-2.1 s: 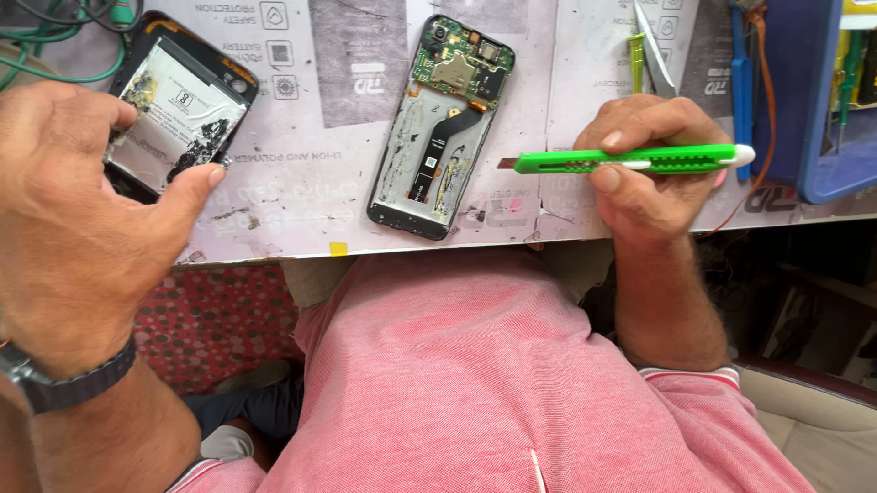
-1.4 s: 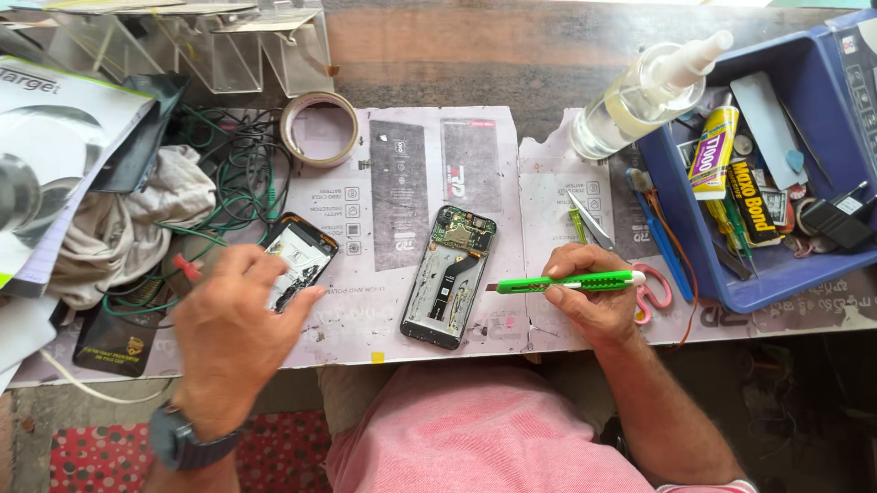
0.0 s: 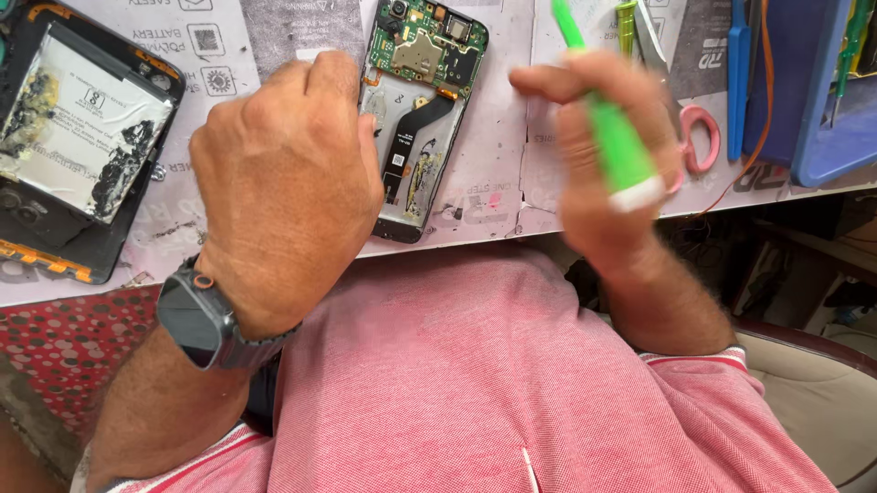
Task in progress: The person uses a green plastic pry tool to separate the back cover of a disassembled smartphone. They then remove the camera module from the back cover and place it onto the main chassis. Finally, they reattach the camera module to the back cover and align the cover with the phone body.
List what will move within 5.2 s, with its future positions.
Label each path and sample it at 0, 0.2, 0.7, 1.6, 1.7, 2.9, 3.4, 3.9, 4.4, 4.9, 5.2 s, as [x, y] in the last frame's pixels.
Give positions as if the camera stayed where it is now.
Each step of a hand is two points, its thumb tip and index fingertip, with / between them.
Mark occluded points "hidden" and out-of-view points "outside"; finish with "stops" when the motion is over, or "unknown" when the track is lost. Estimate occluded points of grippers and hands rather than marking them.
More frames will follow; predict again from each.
green utility knife: [603, 110] [512, 94] [495, 118] [612, 112] [616, 107] [602, 93] [595, 89] [594, 107] [585, 81] [581, 131] [616, 118]
left hand: [370, 115]/[338, 97] [353, 103]/[335, 85] [350, 99]/[344, 77] [381, 93]/[410, 28] [406, 100]/[415, 25] [429, 118]/[403, 47] [430, 119]/[407, 46] [428, 118]/[408, 46] [432, 116]/[410, 54] [438, 110]/[409, 48] [433, 121]/[407, 50]
right hand: [547, 116]/[573, 61] [446, 159]/[487, 88] [435, 151]/[476, 96] [616, 121]/[598, 78] [627, 121]/[602, 82] [608, 92]/[586, 83] [606, 94]/[579, 81] [592, 110]/[577, 86] [600, 76]/[568, 79] [568, 143]/[556, 113] [609, 135]/[609, 95]

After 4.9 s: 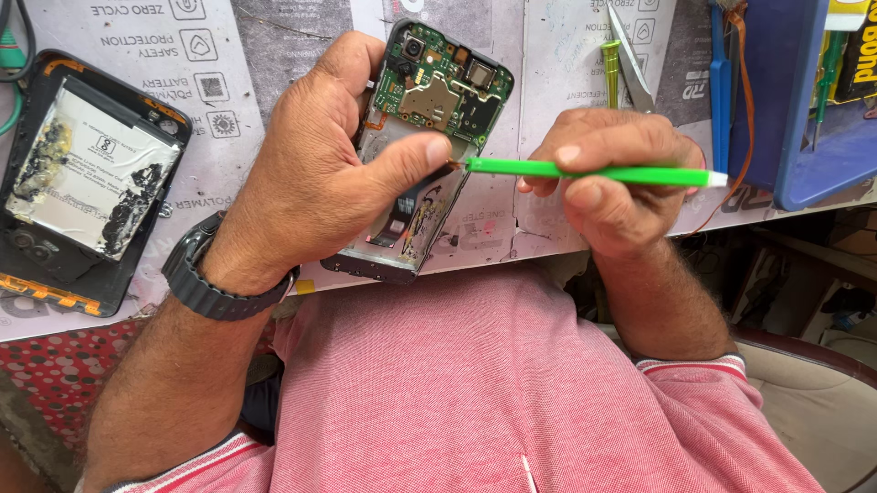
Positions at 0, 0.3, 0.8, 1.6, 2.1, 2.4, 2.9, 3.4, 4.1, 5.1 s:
green utility knife: [596, 173] [633, 162] [661, 154] [522, 221] [506, 221] [501, 223] [502, 227] [504, 224] [509, 231] [405, 337]
phone chassis with exposed circuit board: [423, 151] [427, 152] [417, 148] [415, 148] [414, 147] [412, 148] [411, 150] [416, 144] [418, 146] [446, 138]
left hand: [443, 146]/[413, 79] [438, 155]/[411, 81] [439, 168]/[398, 75] [426, 144]/[400, 53] [426, 145]/[400, 53] [424, 146]/[402, 54] [426, 145]/[402, 61] [430, 139]/[408, 46] [429, 132]/[407, 53] [461, 65]/outside
right hand: [582, 185]/[569, 152] [626, 179]/[626, 135] [594, 156]/[640, 124] [509, 190]/[518, 189] [504, 197]/[513, 194] [503, 193]/[511, 196] [508, 193]/[514, 196] [498, 216]/[500, 207] [497, 214]/[489, 209] [578, 122]/[564, 99]

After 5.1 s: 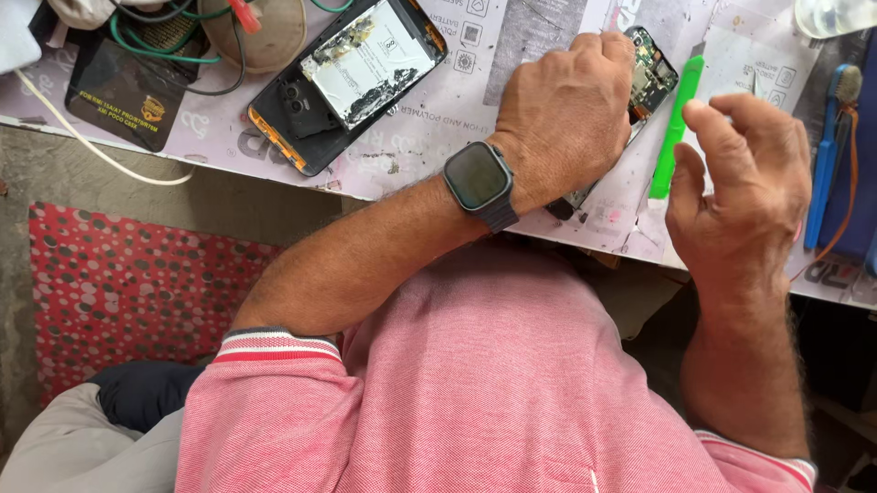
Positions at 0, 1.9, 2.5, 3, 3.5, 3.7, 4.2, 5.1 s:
phone chassis with exposed circuit board: [630, 107] [575, 161] stops
dark phone back cover: [348, 79] [343, 90] [362, 81] [377, 81] [366, 82] [360, 79] [357, 82] [369, 89]
silver phone battery: [367, 62] [383, 53] [531, 13] [548, 23] [618, 22] [553, 16] [549, 34] [549, 34]
black camera module cover with QR label: [310, 107] [323, 112] [348, 109] [362, 106] [352, 112] stops
SIM tray: hidden hidden [328, 70] [346, 63] [334, 71] [320, 66] [321, 64] [352, 72]
red and white SIM card: hidden hidden [346, 66] [362, 61] [352, 68] [335, 62] [335, 61] [369, 68]
left hand: [612, 104]/[604, 56] [341, 150]/[308, 123] [335, 153]/[311, 129] [316, 155]/[308, 130] [315, 160]/[308, 133] [304, 152]/[293, 118] [325, 145]/[310, 107] [321, 159]/[290, 117]
right hand: [690, 155]/[693, 123] [383, 103]/[436, 45] [581, 4]/[542, 0] [552, 73]/[602, 10] [692, 31]/outside [550, 86]/outside [530, 89]/outside [561, 136]/[601, 70]

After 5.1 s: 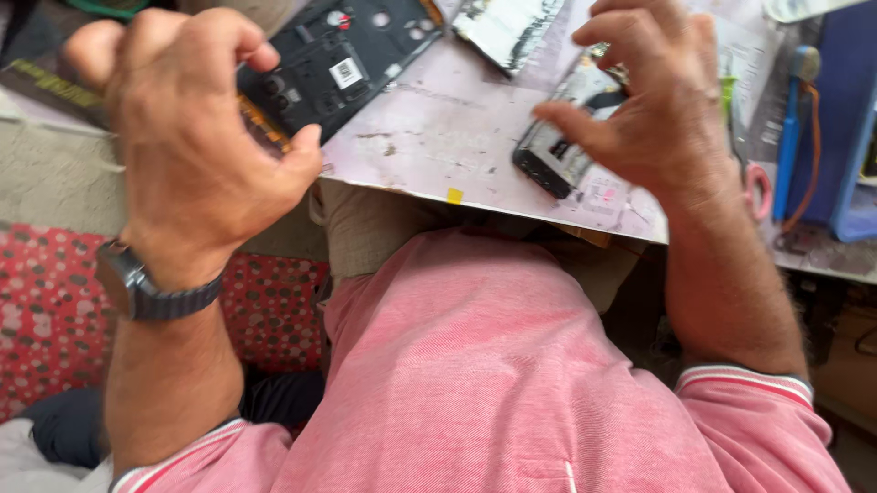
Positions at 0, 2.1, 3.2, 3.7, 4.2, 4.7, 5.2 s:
dark phone back cover: [343, 62] [343, 62] [319, 77] [318, 77] [330, 75] [330, 80] [337, 87]
black camera module cover with QR label: [315, 82] [435, 121] [436, 143] stops
SIM tray: [321, 27] [321, 27] [304, 46] [295, 46] [306, 46] [306, 51] [316, 56]
red and white SIM card: [341, 22] [341, 22] [324, 40] [310, 41] [323, 39] [320, 45] [330, 51]
left hand: [284, 141]/[248, 88] [409, 168]/[381, 100] [257, 187]/[222, 154] [290, 175]/[240, 118] [299, 179]/[247, 113] [328, 170]/[261, 97] [337, 162]/[272, 87]
right hand: [541, 114]/[583, 43] [535, 39]/[567, 14] [480, 37]/[489, 38] [491, 39]/[495, 49] [492, 30]/[491, 26] [483, 19]/[493, 37] [405, 70]/[419, 65]

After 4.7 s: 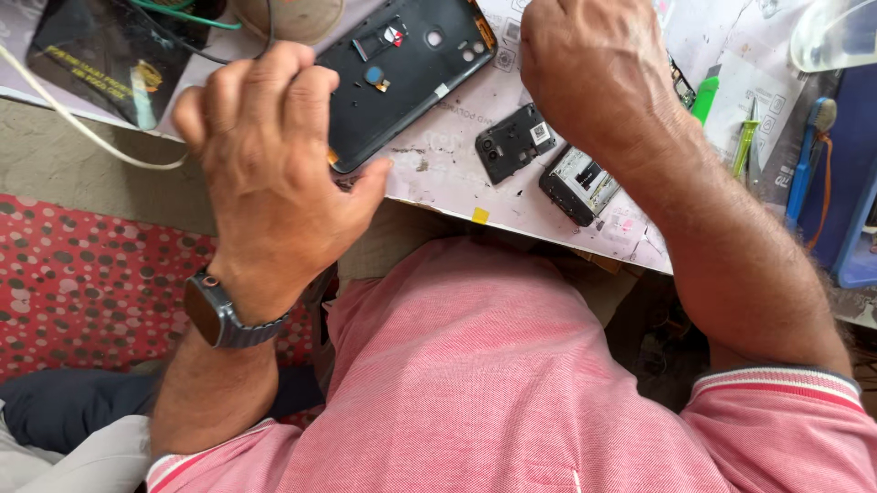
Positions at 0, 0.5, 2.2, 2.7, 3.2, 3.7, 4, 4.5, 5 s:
dark phone back cover: [391, 71] [395, 79] [428, 75] hidden hidden hidden [514, 111] [527, 89] [574, 52]
SIM tray: [378, 40] [386, 45] [392, 78] [408, 89] [424, 100] [440, 112] stops
small blue fingerprint sensor: [375, 77] [383, 81] [402, 77] hidden hidden hidden hidden hidden [471, 112]
red and white SIM card: [396, 36] [403, 42] [430, 51] hidden hidden hidden hidden hidden [511, 108]
left hand: [372, 163]/[322, 82] [384, 156]/[337, 73] [399, 151]/[356, 66] [401, 151]/[364, 86] [432, 164]/[414, 127] [424, 159]/[411, 122] [411, 156]/[408, 127] [402, 153]/[403, 141] [422, 148]/[409, 112]
right hand: [544, 25]/[550, 45] [467, 70]/[481, 66] [501, 11]/[500, 17] unknown

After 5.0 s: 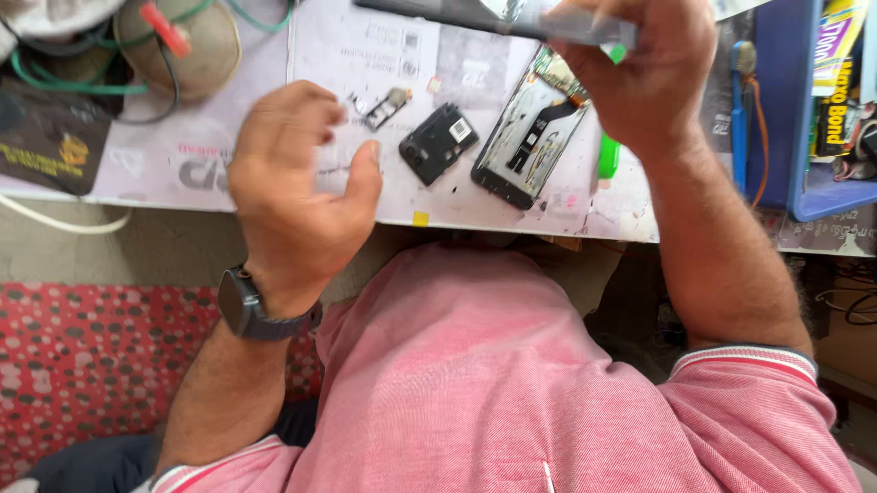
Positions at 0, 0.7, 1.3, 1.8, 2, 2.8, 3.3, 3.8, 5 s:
dark phone back cover: [493, 16] [450, 112] [428, 128] [436, 130] [439, 125] [432, 125] [425, 128] [478, 127] [258, 91]
left hand: [359, 142]/[336, 110] [339, 145]/[312, 103] [316, 161]/[281, 127] [323, 167]/[286, 136] [329, 160]/[301, 138] [315, 158]/[291, 145] [298, 156]/[279, 146] [464, 202]/[418, 109] [270, 152]/[260, 55]
right hand: [566, 27]/[595, 22] [528, 48]/[574, 51] [500, 69]/[551, 35] [536, 75]/[531, 22] [540, 62]/[522, 29] [531, 62]/[504, 29] [528, 64]/[514, 34] [537, 77]/[537, 25] [613, 66]/[625, 58]

